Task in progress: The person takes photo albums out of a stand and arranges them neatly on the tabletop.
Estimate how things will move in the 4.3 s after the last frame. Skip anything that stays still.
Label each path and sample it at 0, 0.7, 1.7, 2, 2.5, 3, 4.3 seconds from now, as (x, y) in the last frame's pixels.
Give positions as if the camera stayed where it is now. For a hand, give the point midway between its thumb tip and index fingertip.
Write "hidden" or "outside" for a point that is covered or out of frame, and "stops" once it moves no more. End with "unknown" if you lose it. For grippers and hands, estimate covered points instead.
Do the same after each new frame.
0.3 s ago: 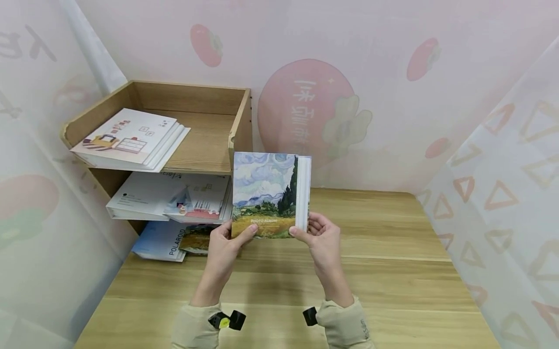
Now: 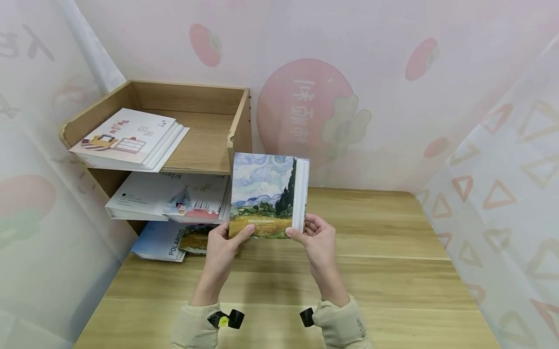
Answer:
photo album with landscape painting cover: (269, 196) (269, 201) (268, 207) (270, 208) (268, 211) (269, 217) (288, 233)
left hand: (245, 226) (246, 229) (247, 233) (247, 232) (248, 234) (250, 237) (269, 250)
right hand: (284, 223) (283, 227) (282, 232) (283, 232) (282, 235) (283, 235) (302, 249)

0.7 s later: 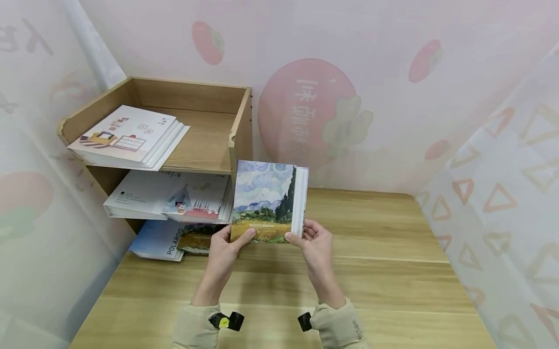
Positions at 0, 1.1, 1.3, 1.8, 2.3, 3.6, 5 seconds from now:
photo album with landscape painting cover: (269, 202) (269, 208) (270, 209) (268, 212) (269, 217) (288, 233) (292, 243)
left hand: (246, 229) (246, 233) (247, 233) (248, 234) (249, 237) (269, 251) (275, 255)
right hand: (283, 228) (282, 233) (283, 233) (282, 235) (283, 235) (301, 250) (303, 261)

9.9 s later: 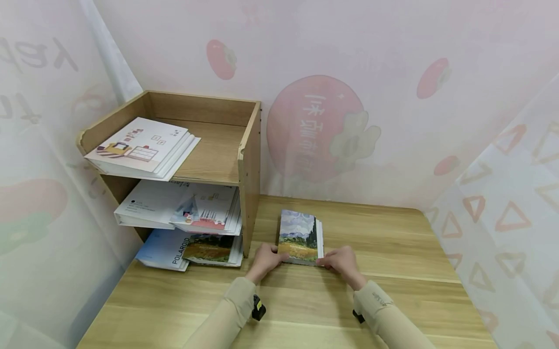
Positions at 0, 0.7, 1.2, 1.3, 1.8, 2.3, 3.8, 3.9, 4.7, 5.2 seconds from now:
left hand: (275, 256) (279, 258) (280, 255) (280, 254) (280, 255) (272, 247) (241, 255) (234, 256) (201, 240) (188, 231)
right hand: (312, 261) (312, 261) (313, 261) (313, 260) (313, 259) (320, 254) (296, 259) (294, 258) (270, 245) (254, 240)

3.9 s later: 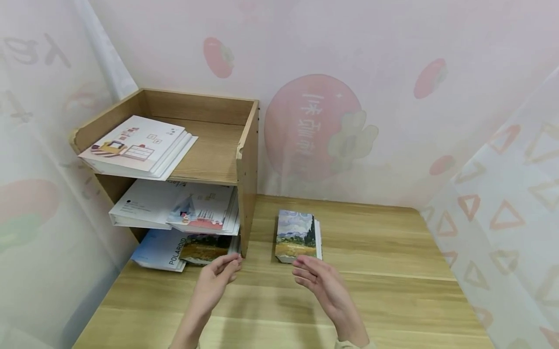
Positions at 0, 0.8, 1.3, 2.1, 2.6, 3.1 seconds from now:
left hand: (232, 256) (198, 240) (185, 232) (114, 188) (79, 164) (85, 160)
right hand: (293, 258) (269, 245) (253, 240) (224, 200) (197, 189) (181, 187)

